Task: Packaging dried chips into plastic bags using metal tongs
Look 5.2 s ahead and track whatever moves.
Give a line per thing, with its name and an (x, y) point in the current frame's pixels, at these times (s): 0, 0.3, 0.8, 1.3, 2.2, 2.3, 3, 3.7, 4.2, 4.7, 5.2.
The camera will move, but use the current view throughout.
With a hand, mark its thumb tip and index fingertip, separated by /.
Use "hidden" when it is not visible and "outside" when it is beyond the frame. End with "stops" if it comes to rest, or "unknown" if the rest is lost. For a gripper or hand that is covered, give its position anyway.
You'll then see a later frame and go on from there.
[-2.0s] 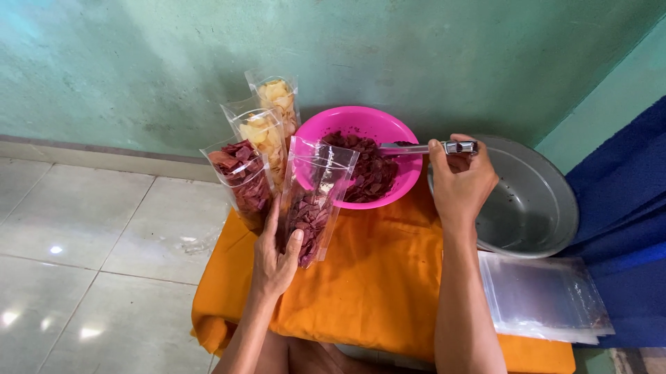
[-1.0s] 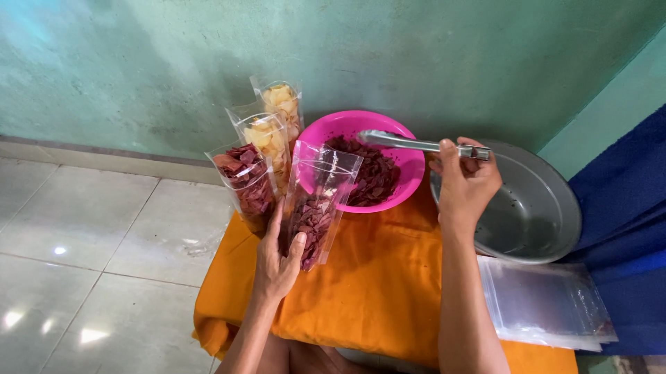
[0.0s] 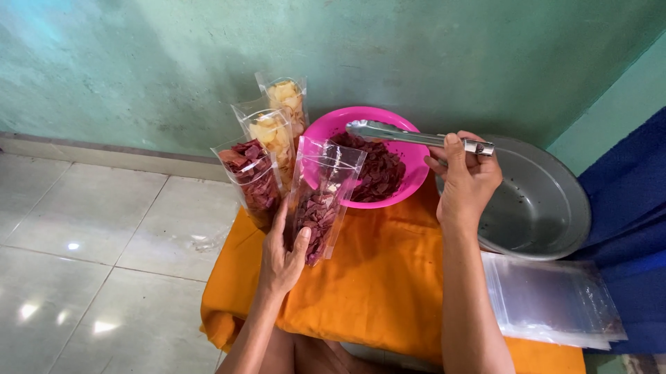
metal tongs: (419, 137) (399, 156) (418, 150) (412, 141) (423, 141) (428, 139) (408, 128) (410, 133) (421, 136) (406, 127) (388, 140)
right hand: (452, 136)/(458, 137) (409, 151)/(430, 143) (427, 144)/(445, 141) (448, 137)/(454, 138) (431, 143)/(451, 136) (443, 138)/(460, 135) (415, 124)/(429, 121) (423, 131)/(442, 125) (430, 134)/(445, 129) (438, 121)/(442, 124) (390, 134)/(407, 126)

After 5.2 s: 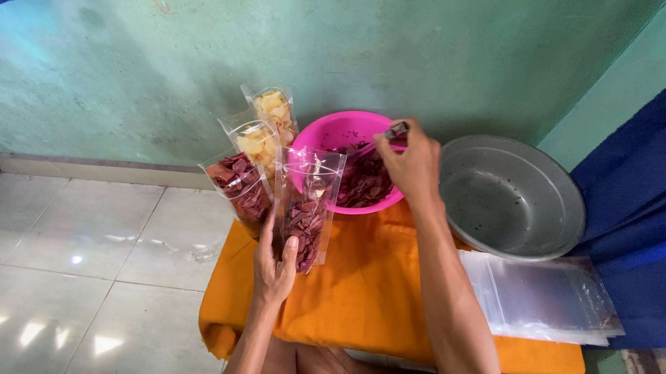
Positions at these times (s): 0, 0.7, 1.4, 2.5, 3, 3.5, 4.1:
metal tongs: (375, 144) (401, 142) (408, 129) (403, 131) (403, 146) (405, 127) (407, 133)
right hand: (377, 138)/(393, 130) (408, 136)/(422, 132) (431, 121)/(445, 121) (430, 121)/(440, 123) (411, 138)/(426, 134) (439, 119)/(442, 124) (426, 128)/(443, 126)

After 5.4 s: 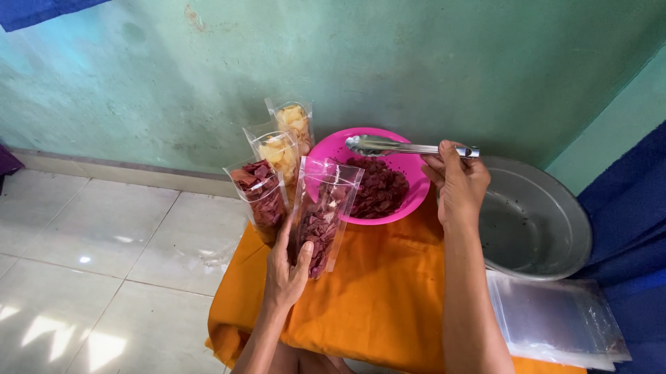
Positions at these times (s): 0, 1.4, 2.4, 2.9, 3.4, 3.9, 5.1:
metal tongs: (412, 149) (409, 149) (431, 158) (417, 149) (423, 163) (404, 151) (370, 195)
clear pouch partly filled with purple chips: (324, 216) (326, 217) (323, 216) (324, 216) (324, 216) (326, 217) (338, 244)
left hand: (308, 245)/(291, 213) (309, 245)/(293, 212) (306, 245)/(293, 213) (308, 244)/(294, 212) (308, 245)/(294, 212) (308, 245)/(295, 212) (349, 286)/(312, 224)
right hand: (446, 145)/(446, 146) (444, 143)/(448, 146) (441, 151)/(456, 150) (447, 140)/(455, 143) (433, 154)/(448, 152) (438, 141)/(446, 142) (428, 256)/(413, 265)

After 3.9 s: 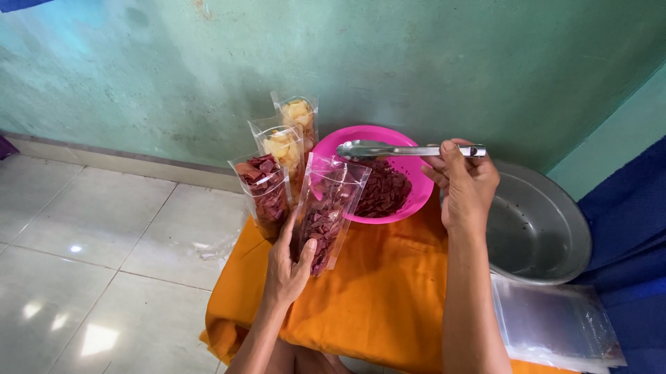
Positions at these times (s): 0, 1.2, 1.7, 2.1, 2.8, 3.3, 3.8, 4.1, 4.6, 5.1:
metal tongs: (411, 151) (376, 189) stops
clear pouch partly filled with purple chips: (329, 214) (341, 241) (352, 240) (352, 240) (383, 256) (391, 246) (398, 239) (401, 233) stops
left hand: (311, 242)/(298, 209) (352, 284)/(315, 221) (310, 255)/(310, 236) (321, 260)/(319, 248) (400, 279)/(386, 211) (417, 282)/(369, 210) (394, 275)/(374, 228) (374, 269)/(365, 245) (364, 260)/(363, 254) (362, 265)/(360, 256)
right hand: (446, 142)/(453, 143) (430, 257)/(415, 265) (427, 257)/(414, 267) (391, 259)/(384, 249) (385, 264)/(378, 257) (404, 288)/(404, 259) (411, 263)/(411, 262) (412, 262)/(412, 261) (411, 266)/(410, 262) (409, 268)/(413, 261)

